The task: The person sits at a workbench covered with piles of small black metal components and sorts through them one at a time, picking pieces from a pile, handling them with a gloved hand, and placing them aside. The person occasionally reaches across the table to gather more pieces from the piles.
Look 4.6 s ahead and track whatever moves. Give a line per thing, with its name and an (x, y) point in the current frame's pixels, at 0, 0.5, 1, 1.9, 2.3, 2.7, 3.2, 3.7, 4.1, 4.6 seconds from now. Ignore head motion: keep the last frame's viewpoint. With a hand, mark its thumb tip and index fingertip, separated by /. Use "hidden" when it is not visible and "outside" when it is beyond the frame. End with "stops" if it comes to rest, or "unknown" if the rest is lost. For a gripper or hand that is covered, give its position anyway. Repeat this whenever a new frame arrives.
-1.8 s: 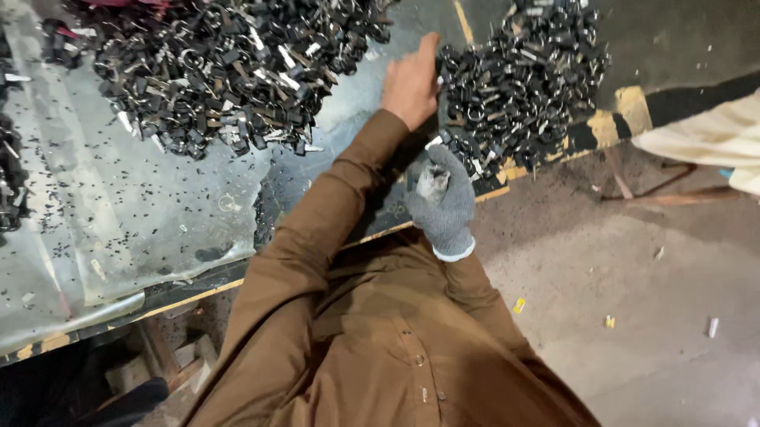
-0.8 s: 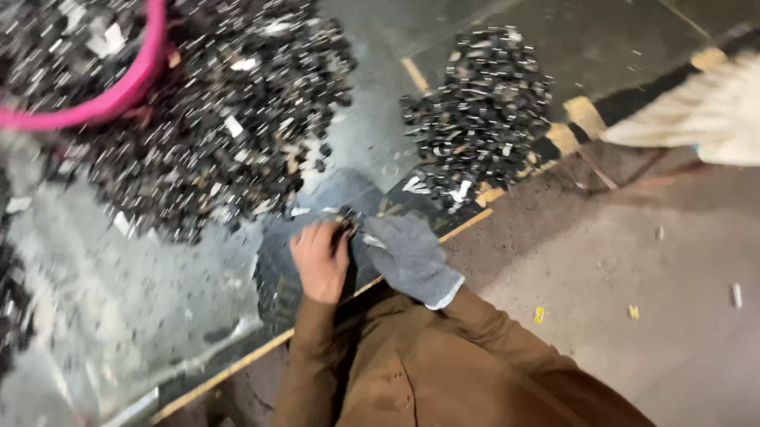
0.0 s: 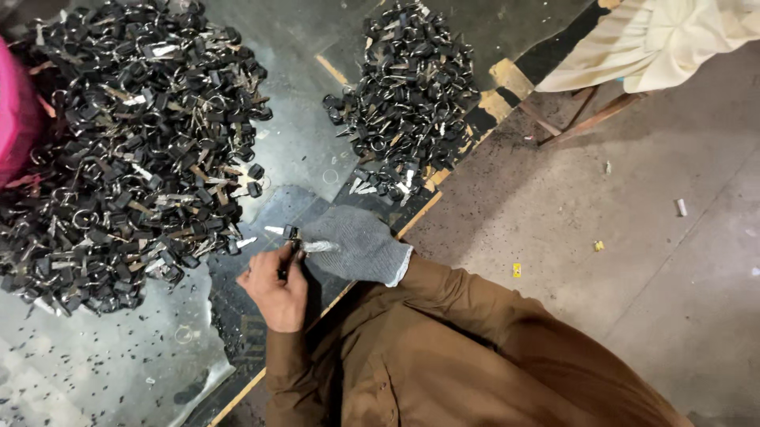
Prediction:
small tape-wrapped trimming blade: (318, 247) (303, 244) hidden hidden hidden (298, 260) (330, 288) (306, 259) stops
black-headed keys on ring: (290, 238) (281, 237) (279, 228) (285, 263) (289, 284) (295, 281) (290, 261) (285, 243) stops
left hand: (297, 257)/(291, 249) (295, 254)/(288, 250) (289, 255)/(283, 250) (277, 279)/(271, 263) (299, 286)/(265, 269) (290, 294)/(259, 276) (322, 320)/(311, 314) (284, 272)/(280, 253) (292, 275)/(287, 265) (290, 267)/(282, 261)
right hand: (314, 254)/(307, 241) (300, 250)/(298, 239) (291, 255)/(281, 235) (316, 277)/(298, 263) (301, 278)/(287, 261) (314, 262)/(299, 240) (321, 295)/(309, 269) (309, 267)/(295, 240) (299, 275)/(282, 263) (304, 266)/(289, 250)

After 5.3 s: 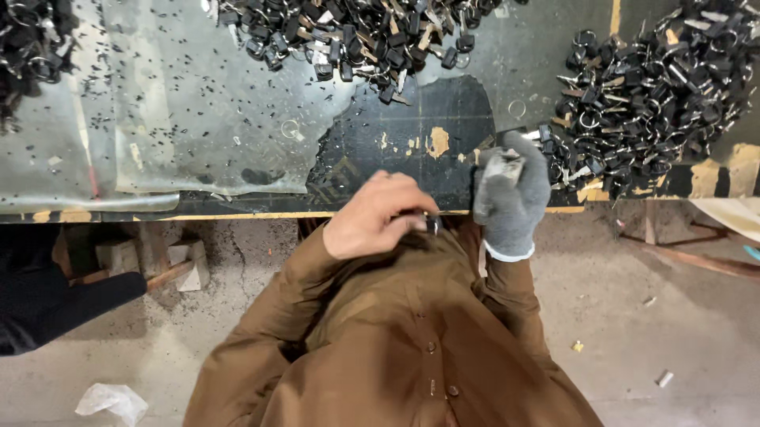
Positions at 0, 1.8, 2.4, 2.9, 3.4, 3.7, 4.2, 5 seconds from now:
small tape-wrapped trimming blade: (502, 168) (476, 160) (473, 166) (496, 174) (487, 174) (491, 172) (440, 196) (453, 153)
black-headed keys on ring: hidden hidden hidden hidden (577, 56) (528, 69) (413, 202) (438, 126)
left hand: (411, 209)/(428, 197) outside outside (497, 52)/(552, 3) (570, 55)/(608, 37) (529, 75)/(553, 54) (415, 217)/(422, 196) (427, 149)/(439, 134)
right hand: (491, 175)/(504, 136) (461, 167)/(486, 132) (456, 171)/(485, 135) (478, 183)/(509, 142) (455, 183)/(499, 141) (454, 180)/(496, 140) (427, 207)/(434, 159) (448, 161)/(456, 133)

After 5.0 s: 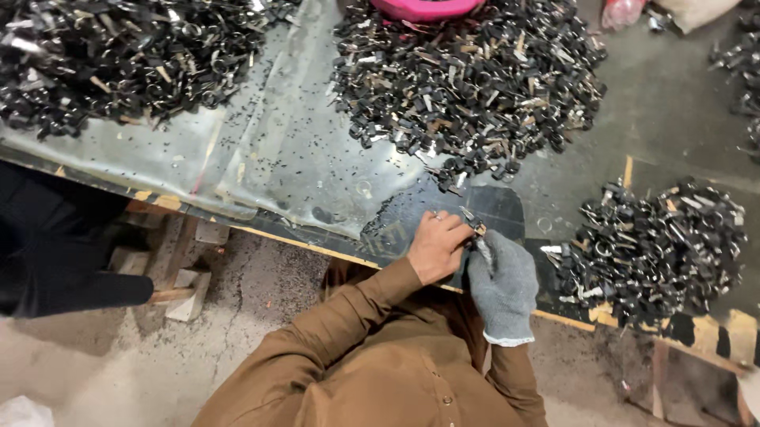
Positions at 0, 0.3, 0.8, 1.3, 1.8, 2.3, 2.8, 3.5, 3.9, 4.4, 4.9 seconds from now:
small tape-wrapped trimming blade: (484, 251) (486, 250) (490, 249) (480, 256) (471, 263) (476, 268) (531, 279) (523, 273) (501, 255) (469, 248) (461, 244)
black-headed keys on ring: (475, 228) (474, 226) (474, 226) (474, 222) (465, 228) (449, 235) hidden hidden hidden hidden hidden
black-headed keys on ring: hidden hidden hidden hidden hidden hidden hidden (500, 205) (470, 242) (464, 228) (455, 231)
left hand: (461, 244)/(475, 234) (459, 241)/(470, 235) (462, 240)/(471, 231) (464, 238)/(472, 229) (445, 242)/(448, 206) (433, 255)/(443, 242) (578, 201)/(615, 186) (494, 213)/(504, 196) (461, 262)/(475, 253) (443, 239)/(451, 232) (441, 241)/(451, 232)
right hand: (479, 256)/(490, 236) (479, 254)/(493, 233) (479, 249)/(490, 230) (469, 241)/(477, 233) (465, 269)/(477, 248) (478, 271)/(489, 253) (513, 286)/(547, 256) (496, 276)/(523, 252) (483, 253)/(502, 228) (461, 252)/(473, 231) (456, 248)/(460, 230)

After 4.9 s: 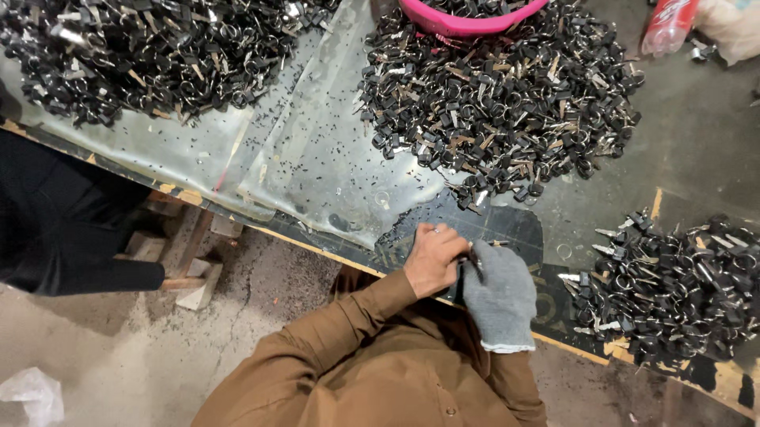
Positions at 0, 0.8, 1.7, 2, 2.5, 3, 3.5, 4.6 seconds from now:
small tape-wrapped trimming blade: (476, 263) (473, 251) hidden hidden (497, 306) hidden hidden (531, 319)
black-headed keys on ring: (470, 249) (473, 238) (461, 239) (463, 245) (470, 302) (479, 248) (464, 245) (462, 311)
left hand: (456, 258)/(466, 250) (458, 242)/(469, 227) (442, 257)/(451, 235) (441, 264)/(453, 238) (460, 317)/(458, 300) (465, 254)/(473, 246) (442, 260)/(454, 255) (446, 281)/(466, 277)
right hand: (471, 267)/(476, 249) (470, 265)/(477, 247) (457, 281)/(463, 258) (470, 275)/(467, 257) (469, 303)/(492, 271) (493, 275)/(509, 260) (466, 275)/(473, 256) (502, 315)/(541, 291)

